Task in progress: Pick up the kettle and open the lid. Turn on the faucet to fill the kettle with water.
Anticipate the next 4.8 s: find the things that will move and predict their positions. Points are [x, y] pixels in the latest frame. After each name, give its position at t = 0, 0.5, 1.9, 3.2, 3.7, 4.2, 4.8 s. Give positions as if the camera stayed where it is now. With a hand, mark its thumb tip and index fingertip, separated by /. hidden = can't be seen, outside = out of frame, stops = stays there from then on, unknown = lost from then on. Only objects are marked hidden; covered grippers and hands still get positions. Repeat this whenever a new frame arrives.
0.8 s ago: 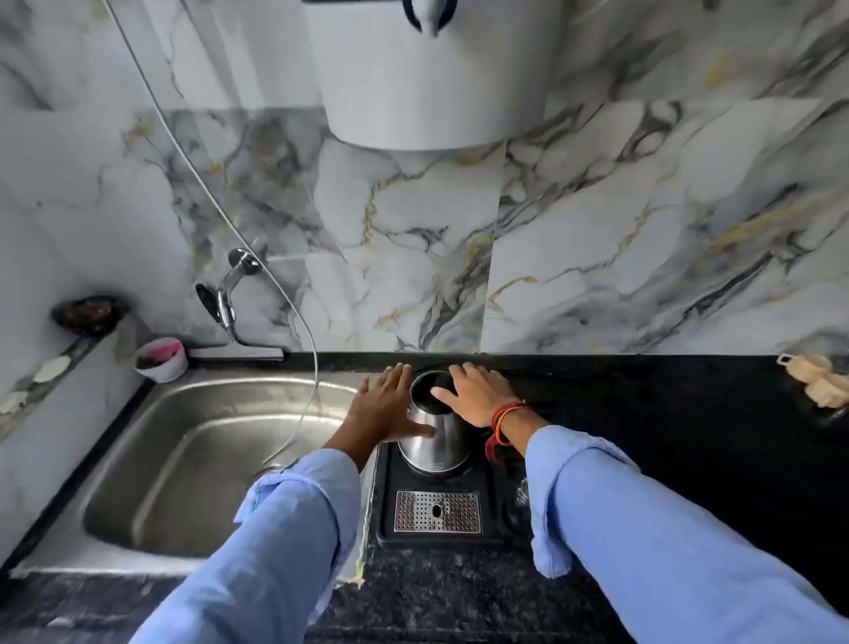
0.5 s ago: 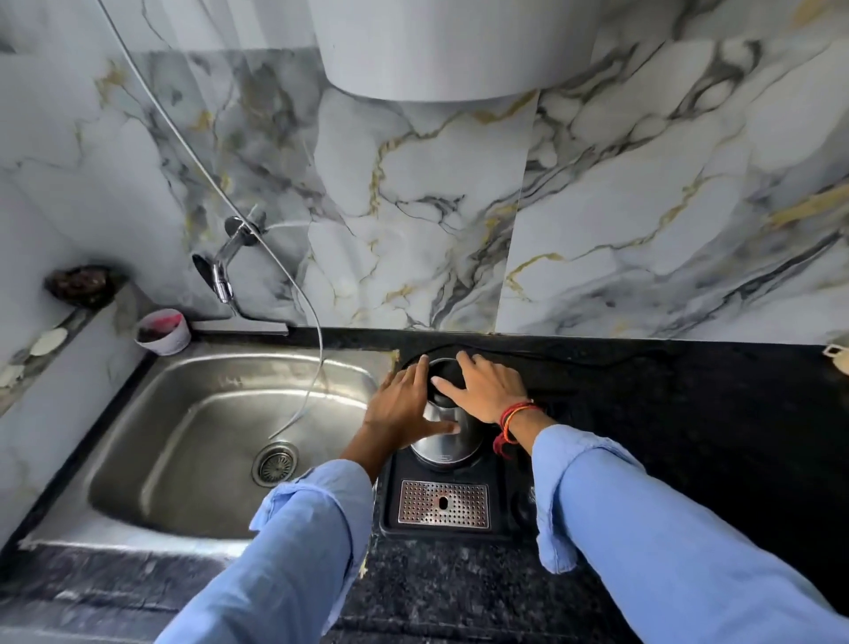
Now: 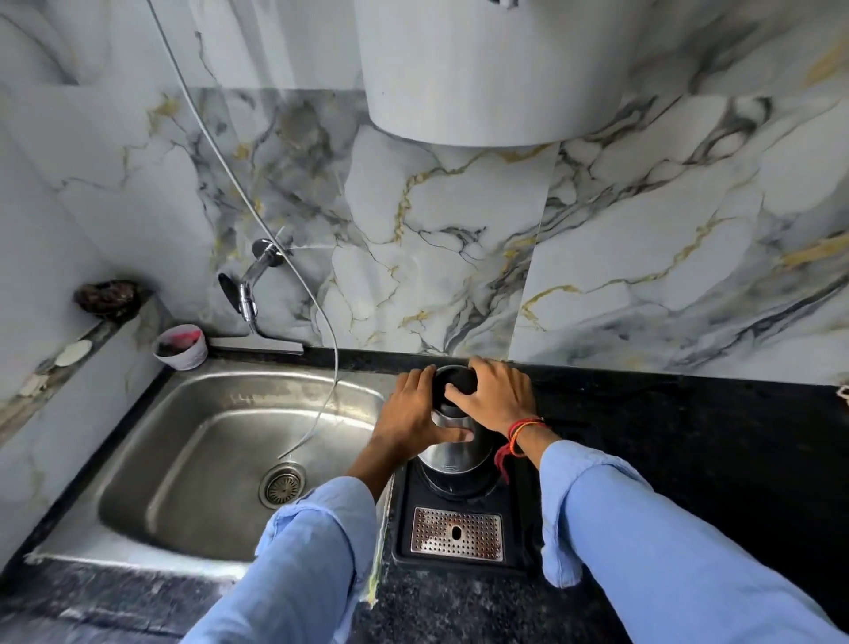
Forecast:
steel electric kettle with black hinged lid: [455, 425] [351, 388] [241, 370] [225, 361] [230, 360] [221, 354] [233, 361]
chrome faucet: [251, 283] [251, 283] [230, 272] [238, 276] stops
left hand: [475, 433]/[430, 367] [371, 387]/[326, 323] [247, 309]/[226, 319] [221, 324]/[214, 294] [225, 330]/[221, 299] [244, 307]/[242, 310] [218, 295]/[225, 312]
right hand: [445, 385]/[471, 377] [375, 318]/[381, 328] [285, 314]/[296, 319] [264, 294]/[273, 314] [270, 292]/[277, 310] [263, 290]/[267, 306] [267, 286]/[278, 321]

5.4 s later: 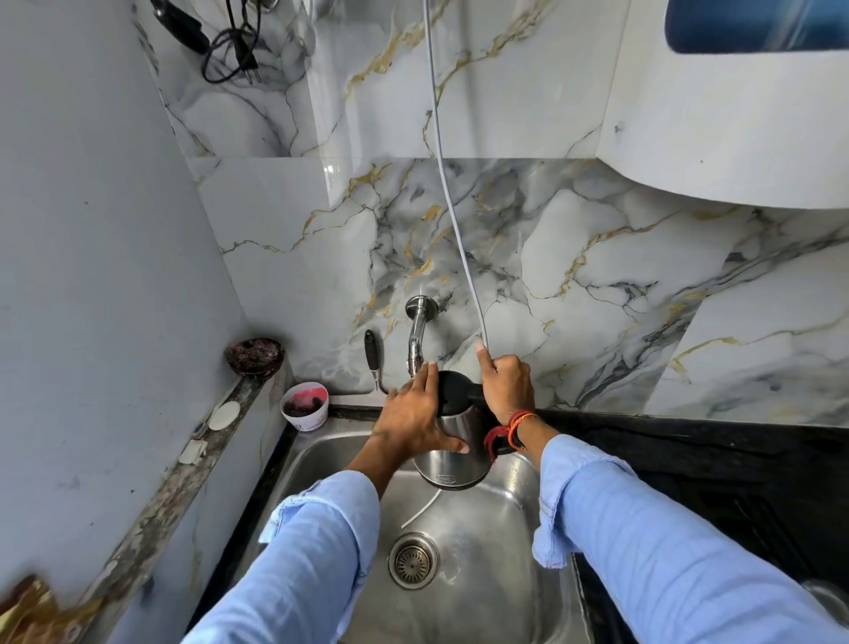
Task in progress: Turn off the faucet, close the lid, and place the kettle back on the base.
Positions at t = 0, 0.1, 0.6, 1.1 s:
steel electric kettle with black hinged lid: [452, 433] [457, 436] [532, 443] [681, 495]
left hand: [469, 448]/[431, 361] [472, 450]/[433, 367] [552, 459]/[505, 381] [711, 517]/[643, 433]
right hand: [480, 342]/[491, 388] [480, 344]/[493, 386] [550, 366]/[577, 394] [698, 483]/[685, 434]

